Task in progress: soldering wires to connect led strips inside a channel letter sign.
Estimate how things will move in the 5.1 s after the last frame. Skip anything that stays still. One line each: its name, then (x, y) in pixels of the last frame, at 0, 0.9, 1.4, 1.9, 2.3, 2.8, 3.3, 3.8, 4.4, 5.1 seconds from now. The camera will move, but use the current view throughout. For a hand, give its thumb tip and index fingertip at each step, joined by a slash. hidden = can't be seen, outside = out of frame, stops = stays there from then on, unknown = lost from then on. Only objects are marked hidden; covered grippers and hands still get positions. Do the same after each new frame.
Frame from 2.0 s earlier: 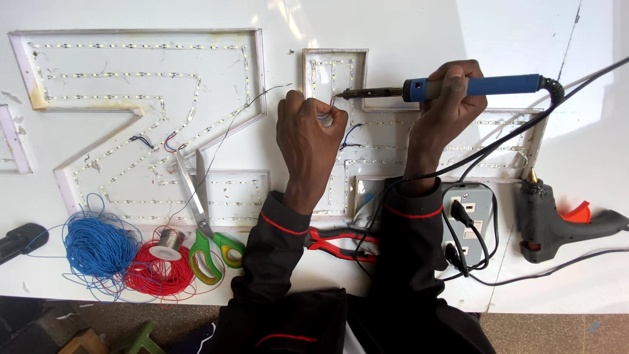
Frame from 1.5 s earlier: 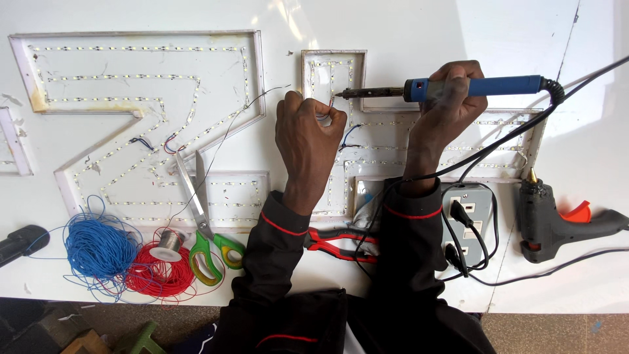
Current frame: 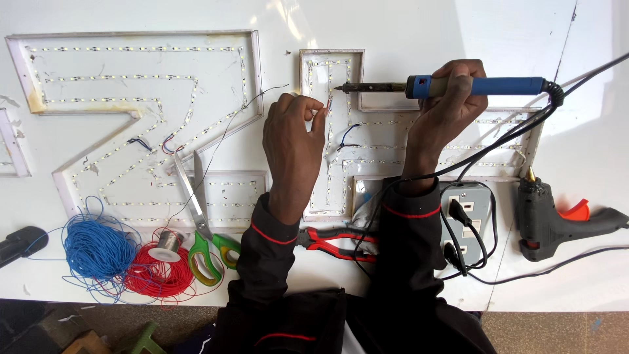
blue soldering iron: (437, 87) (445, 79) (448, 73) (450, 204) (330, 300) (318, 307) (325, 274) (332, 267) (302, 273) (299, 248)
right hand: (462, 73)/(441, 82) (472, 70)/(452, 77) (476, 63)/(457, 74) (477, 228)/(474, 187) (321, 338)/(315, 317) outside/(295, 326) (314, 300)/(308, 293) (325, 292)/(318, 282) (295, 318)/(286, 278) (282, 278)/(276, 261)

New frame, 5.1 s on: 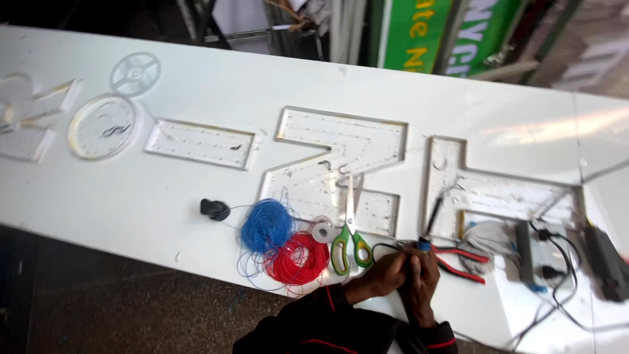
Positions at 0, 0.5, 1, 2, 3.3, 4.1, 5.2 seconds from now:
blue soldering iron: (425, 244) (462, 250) (511, 260) (507, 246) outside outside outside
black hot glue gun: (607, 264) (607, 264) (607, 264) (610, 264) outside outside outside
red-handled pliers: (444, 258) (444, 258) (444, 258) (444, 258) (444, 258) (444, 258) outside
left hand: (415, 262)/(414, 259) (460, 275)/(453, 260) (517, 281)/(503, 276) (535, 270)/(510, 264) outside (551, 283)/(550, 266) outside
right hand: (417, 256)/(406, 251) (477, 275)/(466, 261) (539, 298)/(532, 282) outside outside outside outside

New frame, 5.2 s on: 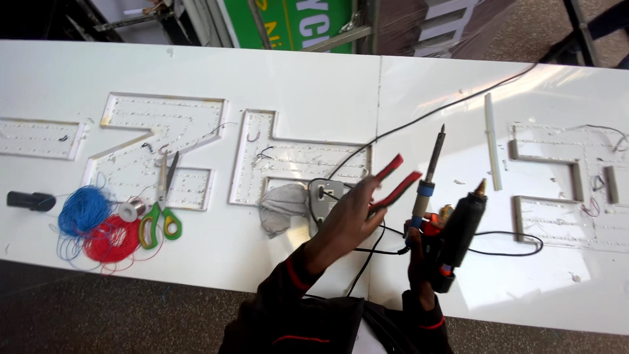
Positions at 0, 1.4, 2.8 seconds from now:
blue soldering iron: (426, 190) (429, 177) (413, 178)
black hot glue gun: (459, 236) (456, 200) (397, 205)
red-handled pliers: (385, 189) (428, 157) (428, 157)
left hand: (384, 211)/(381, 185) (416, 190)/(415, 200) (410, 248)/(409, 208)
right hand: (400, 233)/(413, 221) (411, 207)/(426, 198) (394, 224)/(404, 205)

